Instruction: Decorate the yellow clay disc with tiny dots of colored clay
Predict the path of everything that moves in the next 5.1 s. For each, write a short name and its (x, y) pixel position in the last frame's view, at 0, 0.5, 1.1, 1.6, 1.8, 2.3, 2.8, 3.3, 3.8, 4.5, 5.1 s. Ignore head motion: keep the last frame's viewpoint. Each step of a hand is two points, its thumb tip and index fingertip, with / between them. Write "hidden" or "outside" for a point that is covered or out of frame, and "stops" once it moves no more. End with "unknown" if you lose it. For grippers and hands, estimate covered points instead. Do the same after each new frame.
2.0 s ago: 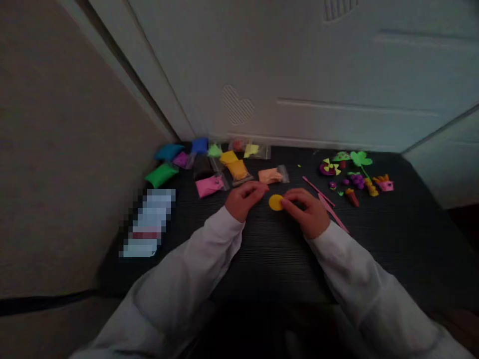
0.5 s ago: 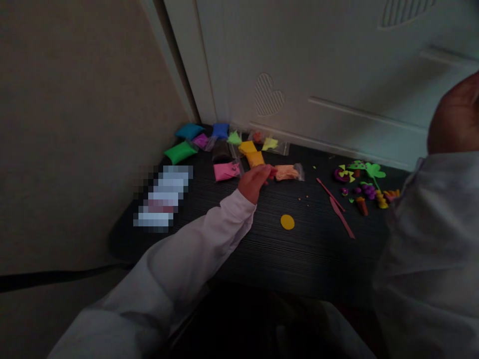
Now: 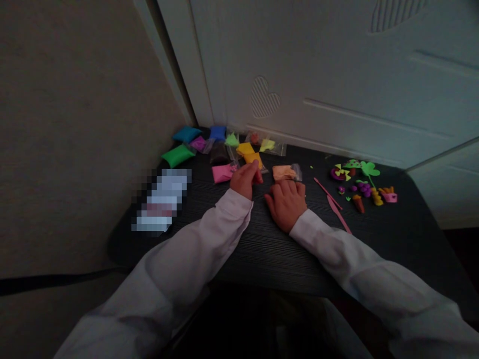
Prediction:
left hand: (257, 158)/(259, 176) (261, 161)/(263, 177) (264, 163)/(265, 178) (265, 163)/(267, 177) (265, 163)/(268, 177) (265, 162)/(267, 175) (266, 162)/(267, 175) (265, 162)/(267, 175) (264, 163)/(267, 176) (266, 164)/(268, 176) (267, 166)/(268, 178)
right hand: (268, 194)/(273, 191) (283, 187)/(284, 191) (279, 194)/(284, 200) (279, 197)/(281, 202) (282, 194)/(285, 201) (278, 197)/(281, 203) (275, 201)/(277, 206) (276, 199)/(278, 203) (282, 196)/(283, 200) (287, 195)/(289, 199) (287, 197)/(288, 201)

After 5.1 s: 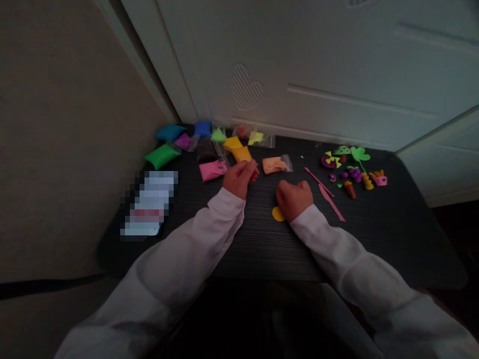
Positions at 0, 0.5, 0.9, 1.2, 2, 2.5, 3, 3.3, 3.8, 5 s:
tiny peach clay dot: hidden hidden hidden hidden (297, 193) (292, 188) (287, 184) hidden hidden (289, 189)
left hand: (255, 159)/(258, 172) (253, 160)/(257, 172) (254, 160)/(256, 172) (253, 159)/(255, 171) (267, 176)/(265, 177) (274, 174)/(272, 177) (285, 185)/(288, 187) (285, 186)/(286, 185) (284, 187)/(284, 185) (284, 183)/(289, 185)
right hand: (279, 189)/(281, 193) (277, 192)/(278, 197) (273, 194)/(275, 198) (271, 196)/(273, 200) (310, 183)/(311, 184) (292, 190)/(288, 188) (293, 190)/(289, 184) (293, 191)/(288, 182) (287, 194)/(281, 182) (289, 194)/(288, 185)

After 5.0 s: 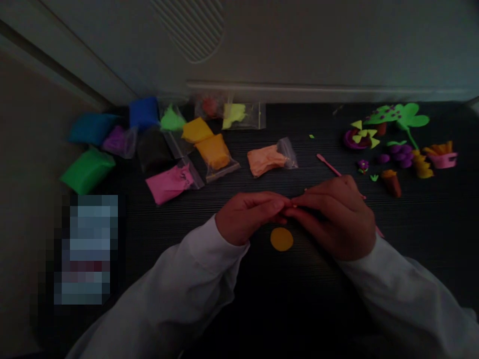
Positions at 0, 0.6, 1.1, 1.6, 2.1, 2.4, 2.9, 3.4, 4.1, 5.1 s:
tiny peach clay dot: (295, 206) (289, 201) (291, 198) (293, 196) (294, 194) (298, 193) (305, 191) hidden hidden hidden
left hand: (285, 204)/(294, 204) (281, 202)/(289, 197) (285, 204)/(291, 202) (280, 198)/(286, 195) (276, 195)/(283, 192) (275, 195)/(283, 192) (275, 193)/(282, 191) (274, 195)/(281, 191) (275, 194)/(282, 191) (281, 202)/(289, 199)
right hand: (294, 215)/(293, 204) (297, 209)/(290, 198) (294, 210)/(289, 200) (298, 201)/(296, 193) (302, 205)/(296, 194) (301, 203)/(295, 197) (315, 202)/(305, 195) (312, 206)/(306, 201) (359, 214)/(351, 218) (299, 211)/(291, 201)

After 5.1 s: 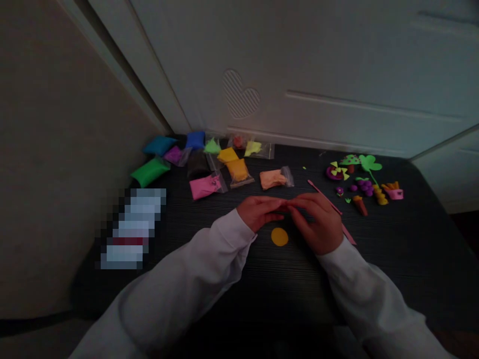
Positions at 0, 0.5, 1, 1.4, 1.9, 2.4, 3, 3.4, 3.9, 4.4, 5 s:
tiny peach clay dot: hidden hidden hidden hidden (290, 205) hidden hidden hidden hidden (309, 213) hidden
left hand: (282, 202)/(287, 202) (285, 204)/(288, 206) (282, 203)/(290, 204) (281, 203)/(290, 204) (280, 197)/(288, 201) (268, 189)/(276, 193) (261, 185)/(273, 189) stops
right hand: (293, 211)/(288, 203) (290, 213)/(286, 202) (291, 211)/(288, 197) (292, 211)/(289, 197) (295, 210)/(290, 203) (293, 219)/(289, 214) (311, 209)/(305, 211) (313, 209)/(307, 212) (314, 212)/(314, 212) (306, 218)/(311, 205) (305, 225)/(304, 216)

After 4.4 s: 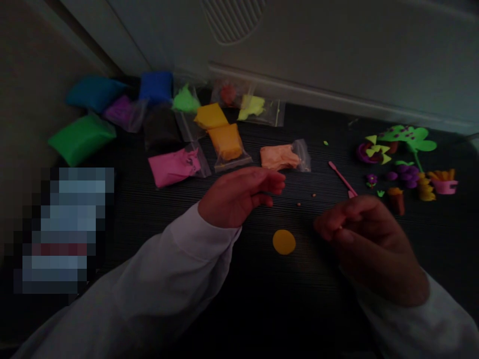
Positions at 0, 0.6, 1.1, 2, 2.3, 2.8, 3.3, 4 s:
right hand: (336, 234)/(349, 216) (334, 248)/(336, 236) (398, 249)/(380, 247) (411, 253)/(384, 257) (398, 249)/(380, 255) (297, 248)/(295, 241) (287, 242)/(281, 234) (295, 255)/(284, 234)

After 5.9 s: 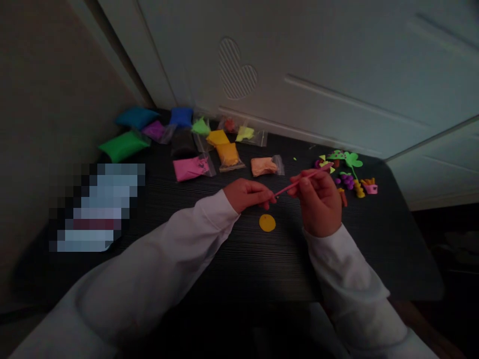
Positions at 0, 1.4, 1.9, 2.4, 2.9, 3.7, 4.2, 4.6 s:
thin pink sculpting stick: (302, 182) (299, 197) (298, 201) (299, 201) (303, 204) (300, 213) (299, 212) (324, 187)
left hand: (274, 193)/(277, 201) (265, 174)/(268, 182) stops
right hand: (303, 180)/(302, 175) (282, 208)/(277, 207) (280, 211)/(277, 211) (280, 212)/(276, 211) (283, 214)/(277, 211) (277, 221)/(271, 219) (277, 219)/(272, 217) (303, 196)/(299, 194)

